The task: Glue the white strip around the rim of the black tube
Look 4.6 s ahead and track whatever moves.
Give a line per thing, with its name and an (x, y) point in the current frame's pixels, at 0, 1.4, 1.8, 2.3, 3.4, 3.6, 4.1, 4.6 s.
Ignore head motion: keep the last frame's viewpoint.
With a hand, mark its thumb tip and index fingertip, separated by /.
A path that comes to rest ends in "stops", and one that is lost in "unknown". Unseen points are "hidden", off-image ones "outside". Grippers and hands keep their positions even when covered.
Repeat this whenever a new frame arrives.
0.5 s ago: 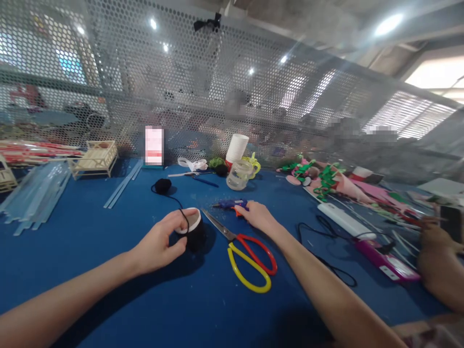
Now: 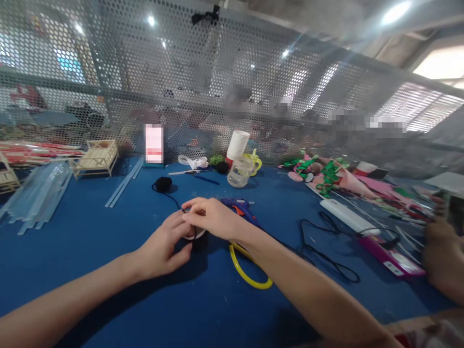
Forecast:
blue hot glue gun: (238, 206) (238, 206) (238, 206) (238, 206) (237, 205) (236, 204) (238, 210) (232, 228)
black tube with white rim: (196, 235) (203, 253) (202, 254) (201, 248) (201, 233) (202, 232) (197, 221) (196, 222)
left hand: (186, 242)/(190, 244) (196, 241)/(191, 244) (193, 241)/(190, 242) (200, 245)/(203, 240) (193, 229)/(189, 234) (192, 228)/(188, 234) (190, 218)/(186, 225) (191, 219)/(187, 226)
right hand: (183, 216)/(189, 229) (217, 225)/(223, 230) (218, 227)/(225, 231) (211, 229)/(218, 235) (242, 211)/(242, 210) (240, 210)/(240, 207) (231, 222)/(228, 226) (228, 234)/(224, 235)

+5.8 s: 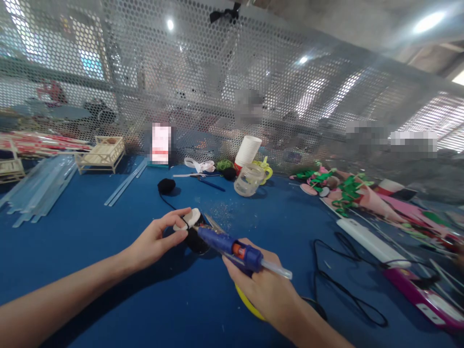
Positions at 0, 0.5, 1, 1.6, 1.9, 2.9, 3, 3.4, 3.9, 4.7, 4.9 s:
blue hot glue gun: (232, 248) (239, 236) (238, 236) (238, 237) (234, 247) (239, 235) (239, 234) (234, 246) (241, 231) (241, 235) (241, 230)
right hand: (228, 255)/(228, 258) (234, 246)/(229, 250) (234, 244)/(230, 248) (232, 245)/(230, 249) (228, 255)/(224, 257) (231, 244)/(236, 259) (231, 244)/(232, 254) (229, 254)/(227, 258) (232, 242)/(236, 256) (231, 246)/(234, 256) (231, 240)/(236, 253)

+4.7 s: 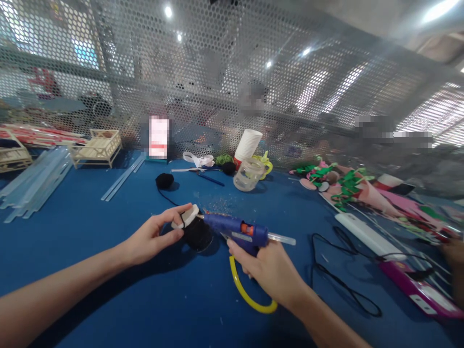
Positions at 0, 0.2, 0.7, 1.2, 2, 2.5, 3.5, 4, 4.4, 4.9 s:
blue hot glue gun: (239, 230) (239, 225) (247, 203) (251, 214) stops
black tube with white rim: (196, 229) (196, 230) (194, 230) (196, 235) (196, 246) (197, 250) (190, 257) stops
left hand: (186, 229)/(180, 234) (185, 230)/(179, 236) (183, 233)/(180, 238) (183, 244)/(189, 247) (188, 236)/(185, 240) (186, 239)/(184, 241) (195, 249)/(191, 251) (189, 246)/(186, 246) (182, 213)/(175, 220) (192, 244)/(191, 248)
right hand: (229, 241)/(232, 250) (229, 235)/(234, 248) (240, 209)/(243, 217) (226, 207)/(226, 212) (214, 220)/(220, 228) (214, 223)/(219, 231) (204, 232)/(210, 239) (204, 234)/(210, 242) (204, 234)/(210, 242) (200, 237)/(207, 248)

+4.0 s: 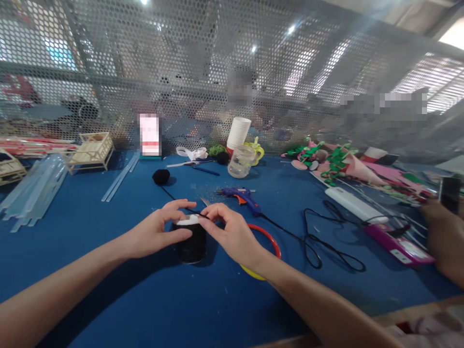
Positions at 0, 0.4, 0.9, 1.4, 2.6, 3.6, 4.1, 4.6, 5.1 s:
blue hot glue gun: (241, 195) (241, 195) (241, 195) (241, 195) (241, 195) (240, 207) (229, 225) stops
black tube with white rim: (190, 240) (190, 240) (190, 242) (197, 236) (198, 231) (194, 218) stops
left hand: (190, 232)/(187, 232) (179, 203)/(174, 211) (192, 229)/(191, 233) (194, 232)/(190, 238) (193, 231)/(187, 237) (188, 218)/(178, 226) stops
right hand: (202, 219)/(209, 226) (202, 220)/(208, 226) (199, 223)/(206, 231) (197, 205)/(200, 208) (212, 168)/(212, 173) (230, 220)/(230, 228) (223, 233)/(226, 236) (223, 233)/(227, 237) (223, 231)/(223, 233)

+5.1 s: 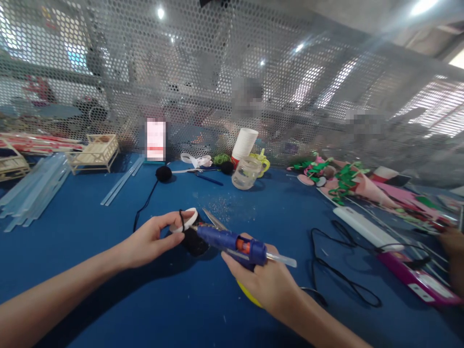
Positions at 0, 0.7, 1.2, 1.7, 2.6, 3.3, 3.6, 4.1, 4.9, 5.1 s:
blue hot glue gun: (234, 244) (238, 237) (238, 231) (228, 247) (239, 229) (236, 239) (229, 247) (239, 227) (245, 199) (241, 199)
left hand: (186, 232)/(176, 237) (184, 234)/(175, 238) (184, 234)/(175, 238) (186, 233)/(177, 237) (184, 235)/(178, 237) (185, 234)/(177, 237) (186, 234)/(177, 238) (183, 235)/(178, 239) (182, 243)/(176, 243) (181, 249)/(178, 253)
right hand: (226, 248)/(225, 250) (229, 245)/(233, 254) (230, 243)/(233, 252) (222, 253)/(220, 257) (229, 240)/(235, 251) (228, 252)/(228, 255) (222, 256)/(215, 258) (228, 239)/(235, 251) (239, 203)/(242, 213) (237, 201)/(244, 212)

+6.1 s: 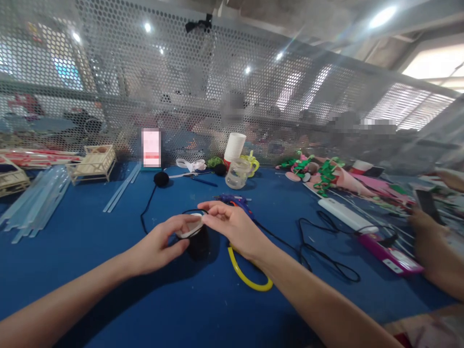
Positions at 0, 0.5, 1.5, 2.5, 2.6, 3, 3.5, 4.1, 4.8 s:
blue hot glue gun: (236, 202) (236, 202) (236, 202) (236, 202) (236, 202) (236, 202) (236, 202) (240, 197) (228, 229)
black tube with white rim: (196, 238) (199, 250) (201, 249) (197, 251) (197, 253) (201, 248) (196, 235) (196, 231) (194, 232)
left hand: (187, 242)/(186, 243) (195, 238)/(185, 245) (191, 237)/(193, 240) (198, 243)/(197, 244) (198, 242)/(195, 246) (198, 238)/(191, 245) (191, 229)/(187, 234) (189, 227)/(185, 232) (187, 225)/(184, 233)
right hand: (202, 218)/(204, 225) (212, 222)/(209, 221) (213, 225)/(217, 230) (208, 233)/(213, 241) (206, 235)/(210, 242) (199, 212)/(200, 212) (243, 191)/(239, 189) (233, 210)/(235, 216) (223, 238)/(223, 243)

